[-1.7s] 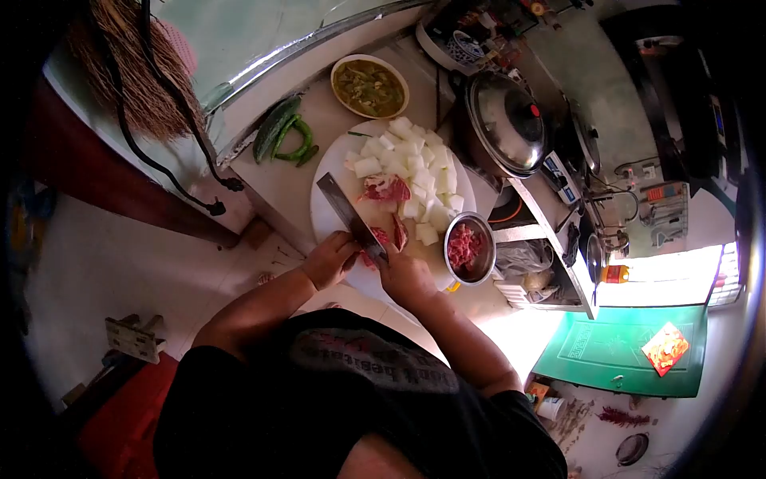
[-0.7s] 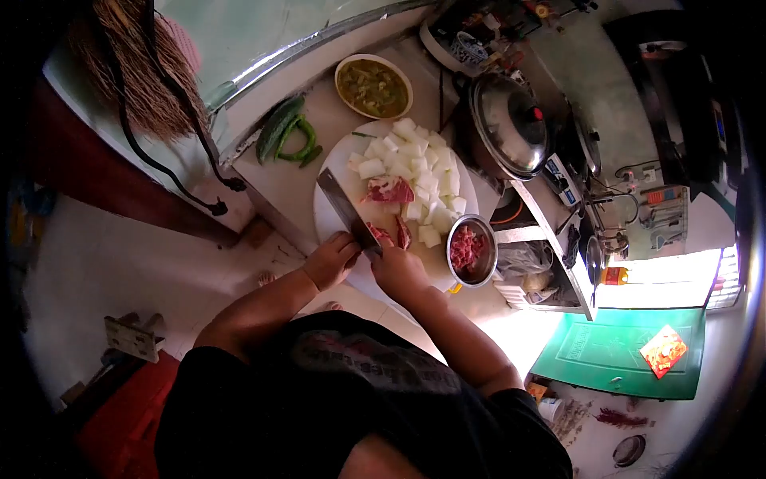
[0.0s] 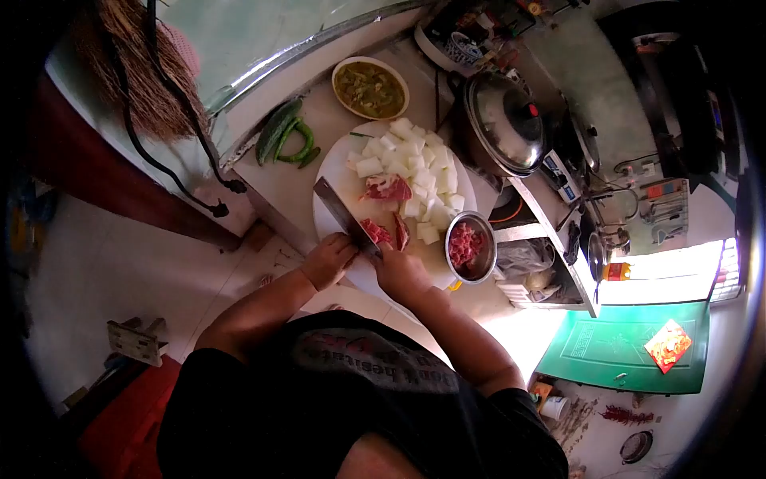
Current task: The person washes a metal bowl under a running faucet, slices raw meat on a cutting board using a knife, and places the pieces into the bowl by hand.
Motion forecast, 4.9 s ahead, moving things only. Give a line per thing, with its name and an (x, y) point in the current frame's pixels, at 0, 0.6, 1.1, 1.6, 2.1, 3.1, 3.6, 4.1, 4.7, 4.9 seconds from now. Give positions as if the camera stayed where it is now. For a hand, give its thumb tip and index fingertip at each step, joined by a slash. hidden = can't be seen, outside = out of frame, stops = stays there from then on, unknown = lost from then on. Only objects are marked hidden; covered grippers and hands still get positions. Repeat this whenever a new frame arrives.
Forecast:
steel cleaver with dark handle: (346, 217) (352, 211) (336, 204) (339, 214) (348, 206) (399, 208) (502, 247) (519, 269) (531, 300) (530, 303)
small red raw meat slices: (371, 235) (356, 246) (371, 229) (376, 252) (376, 252) (376, 252) (381, 259) (376, 233) (481, 240) (468, 254)
left hand: (352, 257)/(357, 249) (349, 260)/(353, 251) (347, 258)/(354, 249) (345, 261)/(349, 254) (346, 247)/(347, 243) (373, 206)/(389, 211) (397, 270)/(398, 236) (387, 239)/(389, 236) (503, 250)/(502, 240) (478, 266)/(486, 248)
right hand: (375, 261)/(381, 250) (380, 252)/(386, 245) (367, 246)/(371, 233) (367, 257)/(373, 247) (365, 235)/(369, 217) (405, 231)/(406, 219) (500, 266)/(494, 261) (514, 290)/(508, 285) (526, 317)/(522, 314) (526, 320)/(522, 316)

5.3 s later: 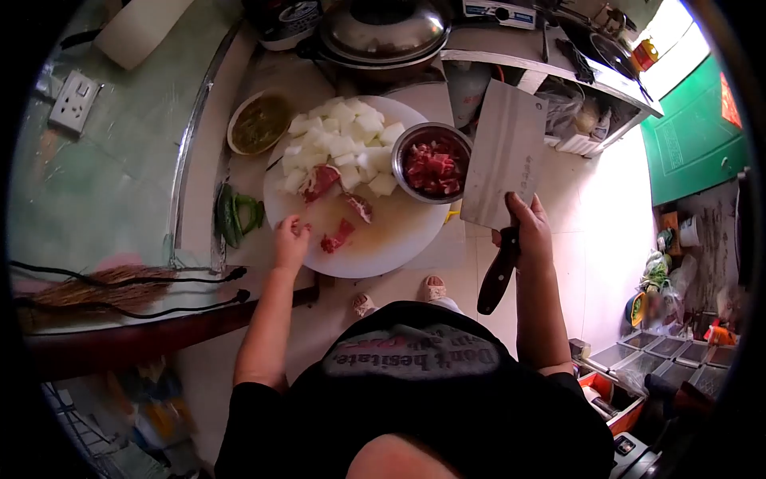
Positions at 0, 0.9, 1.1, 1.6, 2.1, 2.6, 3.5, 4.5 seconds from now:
steel cleaver with dark handle: (503, 166) (491, 178) (506, 180) (528, 182) (463, 172) (336, 229) (328, 241) (305, 228)
leftover raw meat scraps: (337, 236) (335, 234) (342, 218) (414, 153) hidden hidden hidden hidden
narrow strip of fatty raw meat: (359, 208) (359, 208) (359, 208) (359, 208) (346, 214) (338, 236) hidden hidden
left hand: (303, 226)/(298, 217) (341, 222)/(332, 228) (334, 186)/(331, 198) (391, 165)/(392, 156) (345, 225)/(337, 210) (339, 251)/(332, 239) stops
right hand: (513, 193)/(510, 188) (501, 206)/(497, 201) (516, 207)/(511, 203) (535, 212)/(530, 207) (471, 211)/(472, 197) (383, 246)/(378, 231) (368, 257)/(368, 245) (341, 246)/(347, 233)

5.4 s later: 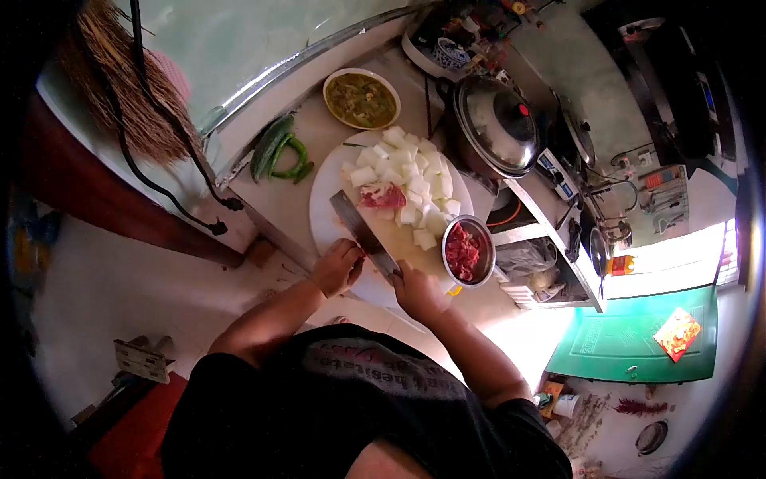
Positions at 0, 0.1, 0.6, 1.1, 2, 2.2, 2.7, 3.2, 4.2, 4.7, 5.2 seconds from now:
steel cleaver with dark handle: (365, 235) (362, 241) (359, 231) (349, 218) (352, 232) (341, 229) (369, 225) (343, 221) (354, 231) (397, 215) (428, 228)
narrow strip of fatty raw meat: (361, 255) (361, 255) (359, 253) (359, 253) (358, 253) (360, 239) (354, 229) (366, 236) (359, 254) (365, 245) hidden
left hand: (360, 263)/(361, 254) (360, 262)/(361, 253) (358, 262)/(359, 254) (356, 263)/(357, 255) (351, 265)/(355, 255) (351, 266)/(355, 256) (364, 258)/(366, 252) (359, 263)/(364, 253) (349, 270)/(356, 258) (349, 256)/(353, 244) (383, 256)/(388, 233)
right hand: (395, 274)/(399, 269) (394, 280)/(397, 274) (390, 273)/(394, 266) (377, 258)/(380, 252) (382, 273)/(385, 265) (367, 270)/(373, 262) (392, 265)/(398, 259) (371, 263)/(376, 254) (382, 268)/(389, 263) (411, 254)/(415, 249) (432, 257)/(429, 254)

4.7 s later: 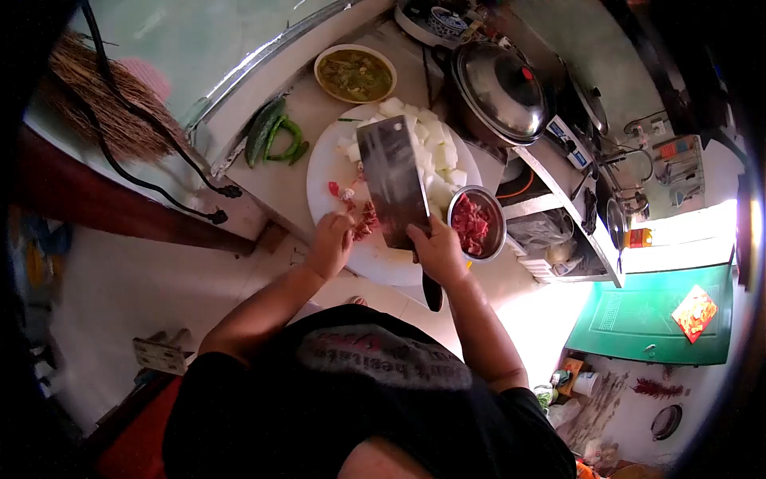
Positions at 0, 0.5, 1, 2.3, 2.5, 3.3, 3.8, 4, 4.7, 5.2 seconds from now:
steel cleaver with dark handle: (394, 188) (428, 201) (454, 205) (501, 216) (544, 248) (513, 238) (380, 251) (408, 237) (383, 228) (366, 214)
narrow strip of fatty raw meat: (363, 222) hidden hidden (410, 208) (484, 203) hidden hidden hidden hidden hidden
large chunk of raw meat: (381, 169) (381, 169) (381, 169) (381, 169) (381, 169) (384, 160) (347, 148) (344, 157) (365, 228) (367, 221)
left hand: (349, 235)/(352, 222) (385, 232)/(388, 208) (377, 208)/(378, 191) (406, 184)/(417, 189) (481, 178)/(488, 186) (378, 171)/(391, 152) (343, 141)/(342, 122) (339, 162)/(344, 138) (360, 247)/(369, 234) (360, 245)/(369, 233)
right hand: (410, 229)/(415, 224) (433, 231)/(430, 228) (457, 238)/(454, 231) (500, 241)/(497, 236) (536, 272)/(534, 267) (510, 270)/(507, 262) (405, 282)/(408, 277) (424, 268)/(425, 263) (419, 266)/(423, 258) (403, 254)/(409, 248)

